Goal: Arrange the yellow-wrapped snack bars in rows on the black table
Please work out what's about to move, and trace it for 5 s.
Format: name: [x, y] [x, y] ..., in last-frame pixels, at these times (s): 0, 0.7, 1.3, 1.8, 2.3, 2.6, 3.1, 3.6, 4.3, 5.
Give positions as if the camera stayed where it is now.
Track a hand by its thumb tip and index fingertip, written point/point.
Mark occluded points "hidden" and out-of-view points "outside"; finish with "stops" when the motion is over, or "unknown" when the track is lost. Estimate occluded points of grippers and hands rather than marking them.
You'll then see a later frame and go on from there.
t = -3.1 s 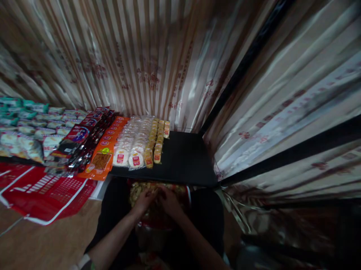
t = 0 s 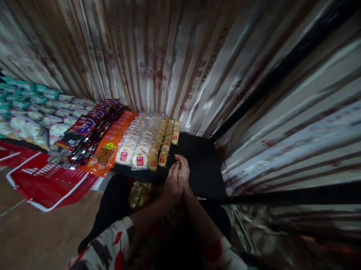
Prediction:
yellow-wrapped snack bar: hidden hidden hidden [176, 181] [179, 154] [178, 142] stops
left hand: [180, 174]/[180, 164] [136, 203]/[140, 191] [146, 200]/[152, 199] [171, 189]/[177, 182] [179, 168]/[183, 160] [181, 154]/[179, 148] [178, 150]/[177, 145] [180, 154]/[179, 150] [161, 201]/[162, 195] [166, 197]/[168, 191]
right hand: [177, 164]/[174, 157] [142, 198]/[137, 190] [155, 204]/[149, 196] [179, 185]/[177, 179] [182, 156]/[181, 155] [180, 145]/[179, 145] [177, 143]/[177, 140] [179, 149]/[182, 145] [173, 201]/[170, 193] [175, 196]/[171, 192]

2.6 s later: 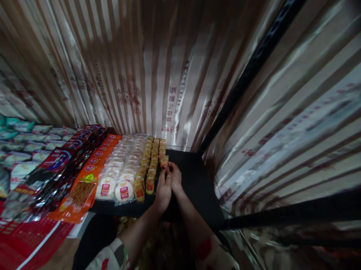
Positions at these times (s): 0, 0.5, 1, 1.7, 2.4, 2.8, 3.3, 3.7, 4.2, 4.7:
yellow-wrapped snack bar: hidden hidden hidden hidden hidden hidden [156, 220] [168, 197] [165, 170] [162, 168]
left hand: [168, 176]/[166, 169] [165, 171]/[164, 165] [167, 177]/[166, 171] [151, 241]/[153, 231] [157, 233]/[160, 223] [151, 256]/[153, 240] [153, 227]/[156, 221] [163, 226]/[163, 208] [170, 193]/[165, 181] [167, 182]/[162, 172]
right hand: [166, 166]/[166, 165] [164, 164]/[163, 160] [166, 170]/[168, 164] [166, 237]/[162, 226] [168, 229]/[164, 224] [155, 248]/[157, 239] [158, 229]/[157, 220] [170, 202]/[171, 196] [166, 174]/[167, 171] [164, 169]/[166, 164]

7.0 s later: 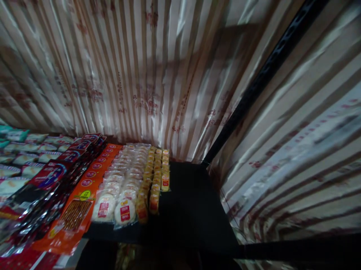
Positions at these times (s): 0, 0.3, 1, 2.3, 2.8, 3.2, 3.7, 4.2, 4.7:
yellow-wrapped snack bar: hidden hidden outside [173, 205] [165, 188] stops

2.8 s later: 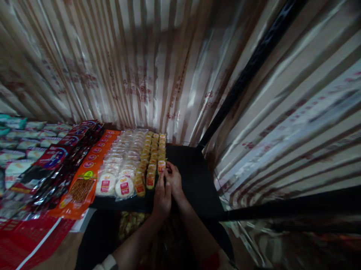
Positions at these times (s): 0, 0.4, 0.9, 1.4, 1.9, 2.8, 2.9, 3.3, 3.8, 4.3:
yellow-wrapped snack bar: hidden hidden hidden hidden hidden [154, 221] [154, 218] [157, 220] [162, 191] [161, 174]
left hand: [167, 183]/[164, 173] [166, 182]/[163, 173] [160, 205]/[166, 199] [154, 261]/[158, 245] [152, 247]/[154, 240] [150, 228]/[149, 217] [148, 225]/[146, 214] [149, 217]/[154, 216] [161, 204]/[160, 194] [164, 193]/[162, 181]
right hand: [164, 169]/[165, 163] [163, 170]/[164, 163] [167, 189]/[167, 180] [157, 250]/[149, 235] [158, 236]/[153, 231] [168, 216]/[167, 208] [168, 217]/[166, 208] [165, 221]/[160, 209] [166, 197]/[165, 191] [165, 180]/[164, 175]

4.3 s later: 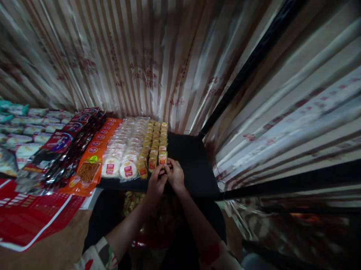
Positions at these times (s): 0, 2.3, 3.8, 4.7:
yellow-wrapped snack bar: hidden hidden [166, 171] [162, 163]
right hand: [166, 164]/[166, 160] [160, 216]/[151, 209] [162, 175]/[166, 171] [162, 166]/[165, 164]

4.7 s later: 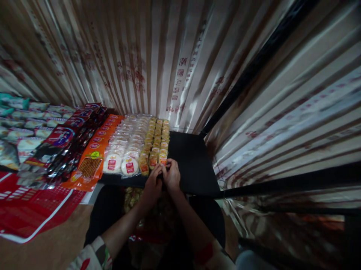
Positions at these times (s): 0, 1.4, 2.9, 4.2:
left hand: [158, 181]/[164, 168] [162, 216]/[164, 209] [157, 189]/[163, 179] [162, 181]/[166, 169]
right hand: [164, 163]/[166, 161] [165, 207]/[163, 208] [165, 171]/[165, 167] [173, 145]/[171, 141]

